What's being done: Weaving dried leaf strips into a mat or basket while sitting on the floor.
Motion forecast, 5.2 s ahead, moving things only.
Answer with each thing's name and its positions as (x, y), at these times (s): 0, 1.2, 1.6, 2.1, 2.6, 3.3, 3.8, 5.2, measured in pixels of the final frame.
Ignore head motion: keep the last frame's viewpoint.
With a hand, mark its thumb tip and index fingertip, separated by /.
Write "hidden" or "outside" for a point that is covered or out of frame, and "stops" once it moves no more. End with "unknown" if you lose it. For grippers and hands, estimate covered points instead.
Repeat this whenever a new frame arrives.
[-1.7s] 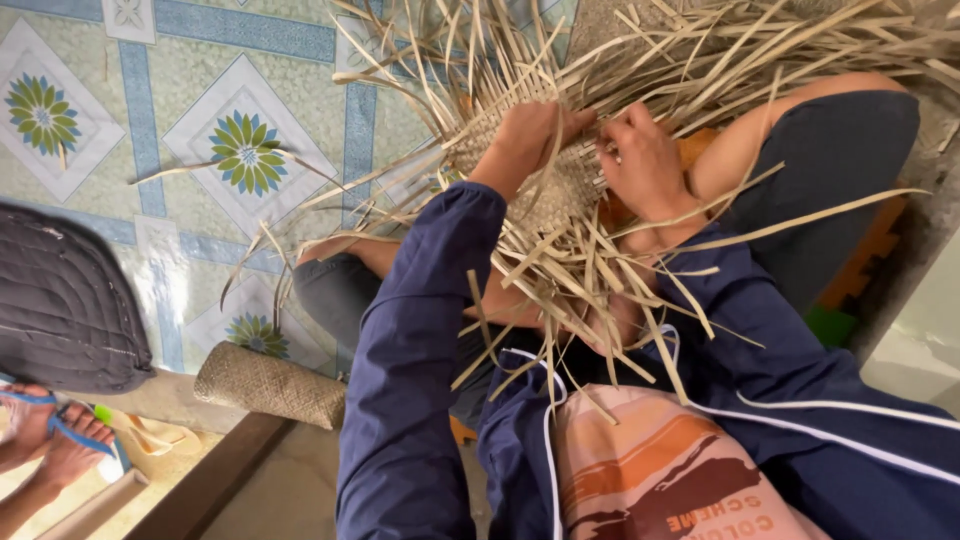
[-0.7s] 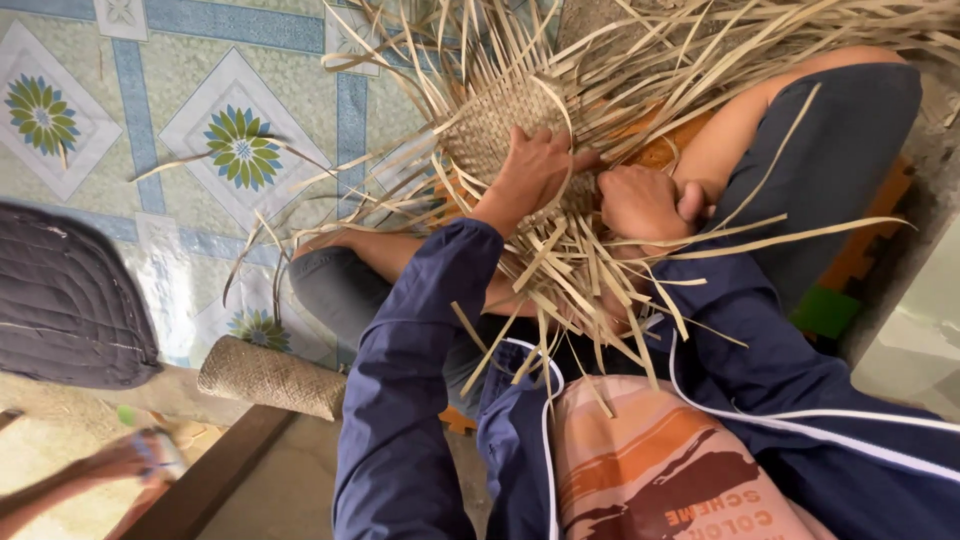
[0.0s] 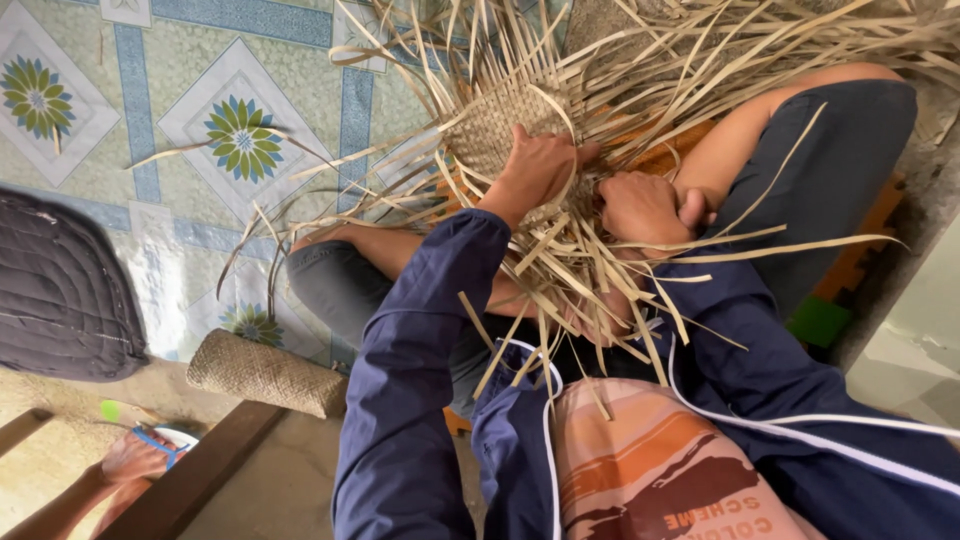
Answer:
partly woven leaf-strip basket: (518, 143) (516, 158) (503, 157) (519, 171) (508, 151) (511, 156) (505, 154) (512, 180)
left hand: (564, 156)/(586, 152) (474, 272)/(451, 219) (445, 187)/(402, 164) (523, 240)/(520, 222) (496, 199)/(490, 189) (511, 202)/(506, 189) (519, 205)/(516, 205) (523, 169)/(548, 180)
right hand: (612, 205)/(616, 209) (630, 204)/(586, 172) (566, 126)/(573, 100) (557, 244)/(542, 203) (506, 176)/(511, 159) (560, 207)/(542, 187) (538, 208)/(552, 200) (611, 106)/(611, 79)

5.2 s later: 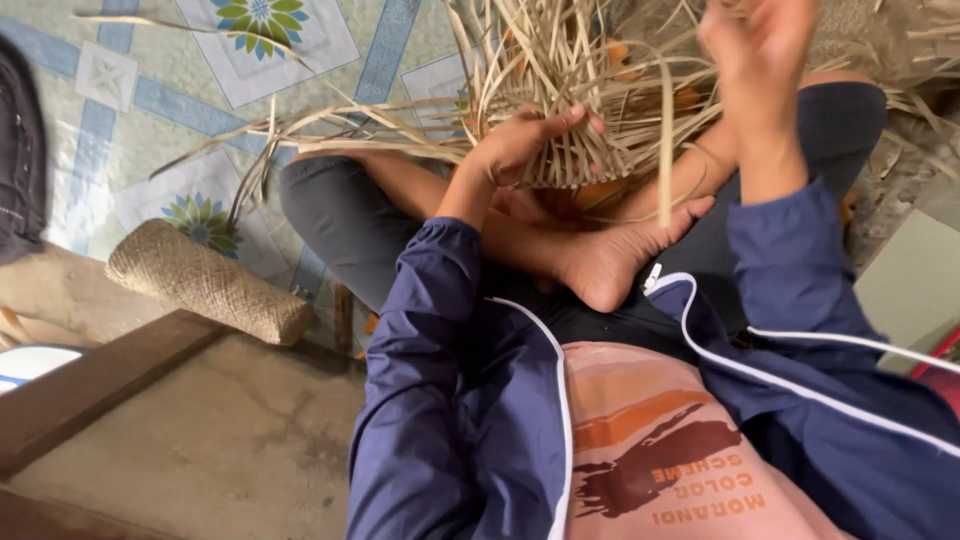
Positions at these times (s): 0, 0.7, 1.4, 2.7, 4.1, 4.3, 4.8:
left hand: (580, 111)/(597, 130) (559, 172)/(545, 127) (527, 169)/(525, 128) (538, 163)/(539, 147) (555, 185)/(555, 169) (559, 190)/(558, 176) (572, 181)/(561, 171)
right hand: (689, 66)/(704, 35) (606, 187)/(618, 173) (610, 172)/(615, 161) (585, 173)/(599, 167) (585, 187)/(592, 174) (579, 186)/(596, 177) (570, 168)/(586, 155)

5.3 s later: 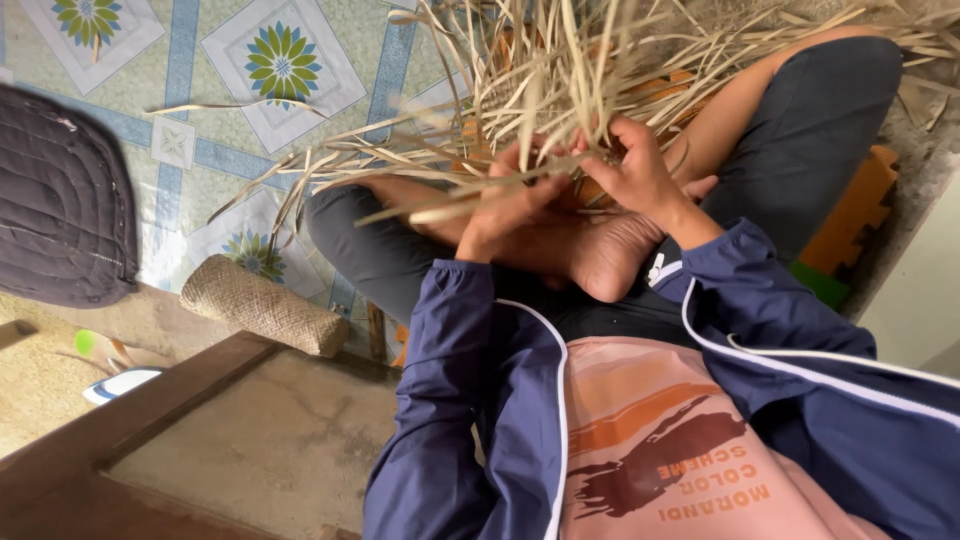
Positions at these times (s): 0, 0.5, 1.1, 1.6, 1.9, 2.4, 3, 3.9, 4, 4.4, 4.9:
partly woven leaf-strip basket: (546, 117) (551, 138) (547, 136) stops
left hand: (569, 185)/(562, 160) (595, 236)/(566, 227) (608, 229)/(609, 225) (612, 228)/(612, 223) (613, 230)/(610, 225) (614, 229)/(610, 225) (601, 238)/(609, 222) (603, 241)/(611, 223) (602, 241)/(611, 224) (604, 244)/(612, 222) (612, 267)/(611, 222)
right hand: (572, 157)/(575, 152) (606, 290)/(551, 252) (585, 144)/(592, 123) (574, 162)/(587, 139) (563, 175)/(568, 135) (556, 168)/(566, 158) (578, 122)/(612, 59) (571, 164)/(556, 176) (570, 164)/(562, 177) (581, 159)/(558, 163) (562, 176)/(575, 171)

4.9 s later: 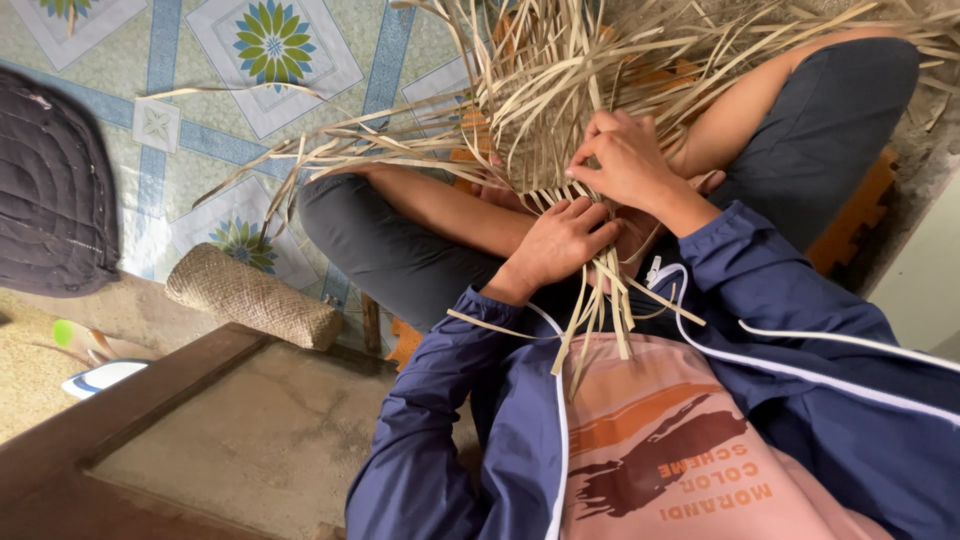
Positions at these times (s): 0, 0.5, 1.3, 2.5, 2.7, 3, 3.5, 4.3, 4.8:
partly woven leaf-strip basket: (547, 129) (543, 119) (536, 106) (542, 99) (540, 96) (539, 98) (544, 95) (563, 98) (563, 106)
left hand: (617, 265)/(617, 219) (603, 196)/(605, 175) (519, 162)/(523, 147) (541, 157)/(537, 146) (541, 160)/(545, 143) (547, 164)/(550, 154) (543, 213)/(570, 191) (575, 162)/(566, 157) (556, 160)/(533, 159)
right hand: (568, 170)/(580, 165) (553, 164)/(566, 156) (565, 146)/(560, 147) (555, 144)/(546, 140) (557, 144)/(544, 136) (562, 118)/(548, 129) (555, 147)/(561, 143) (549, 171)/(604, 71) (580, 192)/(581, 181)

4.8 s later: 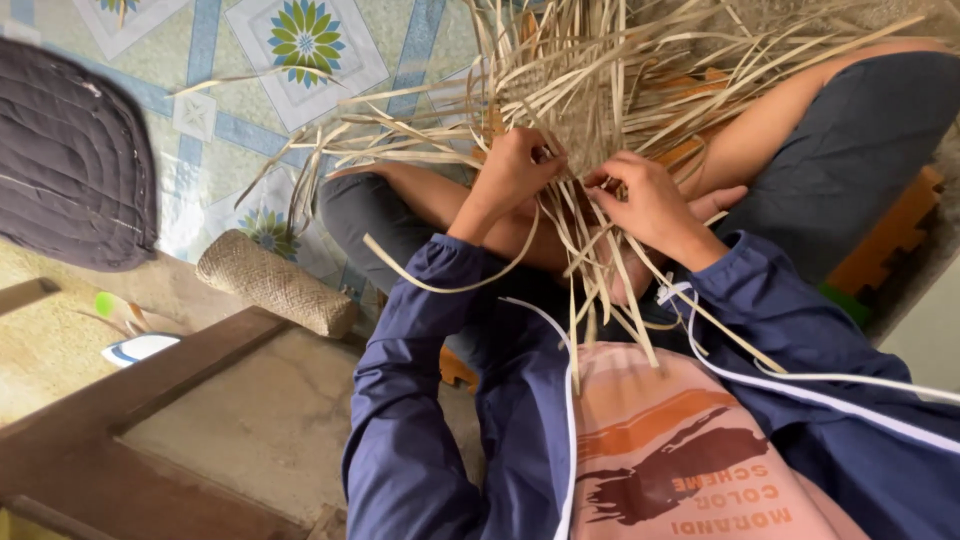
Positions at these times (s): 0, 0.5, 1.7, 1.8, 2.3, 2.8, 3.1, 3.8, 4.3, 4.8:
partly woven leaf-strip basket: (578, 112) (570, 114) (546, 96) (543, 96) (550, 96) (547, 91) (542, 91) (554, 92) stops
left hand: (569, 166)/(546, 164) (545, 160)/(530, 179) (530, 143)/(529, 149) (534, 148)/(534, 151) (535, 143)/(526, 151) (543, 143)/(540, 149) (538, 137)/(538, 143) (553, 148)/(551, 148) (531, 149)/(529, 155) (531, 150)/(532, 155)
right hand: (591, 198)/(592, 187) (646, 142)/(678, 96) (611, 85)/(605, 73) (600, 79)/(596, 71) (657, 96)/(659, 96) (555, 174)/(562, 146) (555, 154)/(557, 144) (563, 152)/(561, 136) (551, 160)/(556, 149) (546, 166)/(556, 157)

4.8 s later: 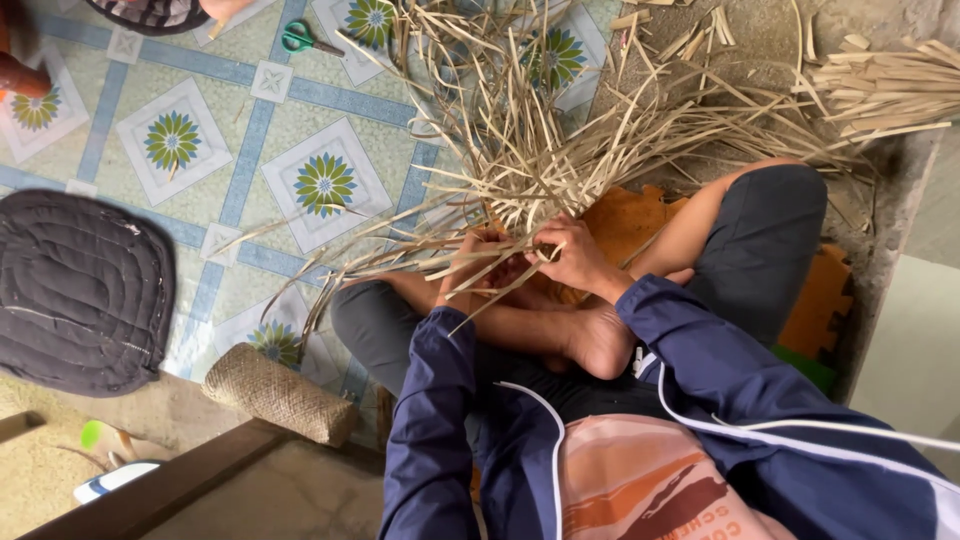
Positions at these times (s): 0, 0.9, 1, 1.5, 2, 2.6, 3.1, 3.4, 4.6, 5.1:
partly woven leaf-strip basket: (528, 198) (534, 197) (537, 198) (547, 193) (547, 197) (542, 196) (543, 195) (543, 195) (524, 199) (527, 193)
right hand: (527, 258)/(534, 251) (529, 341)/(516, 306) (527, 347)/(513, 305) (530, 321)/(526, 301) (530, 318)/(528, 301) (530, 324)/(524, 303) (531, 326)/(525, 303) (531, 318)/(527, 301) (557, 210)/(536, 215) (531, 225)/(526, 220)

